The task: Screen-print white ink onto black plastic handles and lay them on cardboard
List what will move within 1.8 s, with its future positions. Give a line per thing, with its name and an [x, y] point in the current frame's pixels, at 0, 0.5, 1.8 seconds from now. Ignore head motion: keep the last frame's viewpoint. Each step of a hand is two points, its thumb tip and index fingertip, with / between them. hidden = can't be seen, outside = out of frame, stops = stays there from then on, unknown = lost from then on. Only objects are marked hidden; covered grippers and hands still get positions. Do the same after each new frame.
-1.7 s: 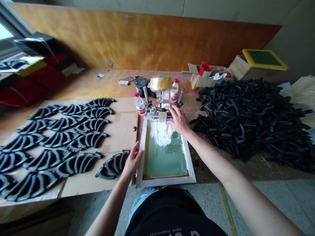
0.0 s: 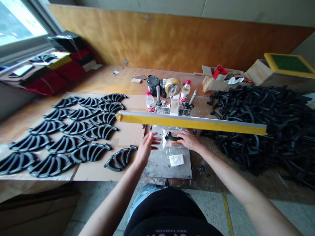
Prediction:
bunch of nested black handles: [120, 159] [114, 161] [113, 158]
curved black plastic handle: [171, 137] [128, 152] [129, 149]
left hand: [153, 133]/[157, 134] [109, 169]/[118, 175] [115, 166]/[115, 165]
right hand: [177, 143]/[176, 140] [128, 160]/[129, 157] [128, 161]/[129, 159]

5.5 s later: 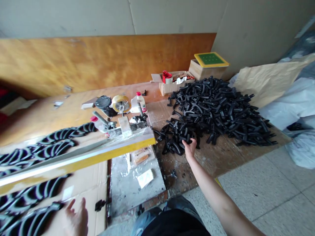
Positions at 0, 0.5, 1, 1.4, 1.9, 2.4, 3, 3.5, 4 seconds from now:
screen-printing frame with green mesh: [94, 154] [94, 154] [94, 154] [113, 176] [132, 174] [130, 176] [107, 160] [110, 147] [110, 147]
small wooden squeegee: [125, 125] [125, 125] [125, 125] [125, 125] [129, 149] [131, 165] [118, 128] stops
curved black plastic handle: [188, 140] [158, 146] [129, 159] hidden hidden hidden hidden [114, 175] hidden
left hand: [86, 196]/[78, 195] [80, 195]/[77, 193] [65, 174]/[72, 167] [67, 176]/[89, 172] [107, 181]/[110, 174] [106, 181]/[109, 174] [57, 166]/[79, 156] [114, 176]/[122, 179] unknown
right hand: [184, 140]/[189, 139] [159, 150]/[160, 144] [130, 167]/[127, 155] unknown

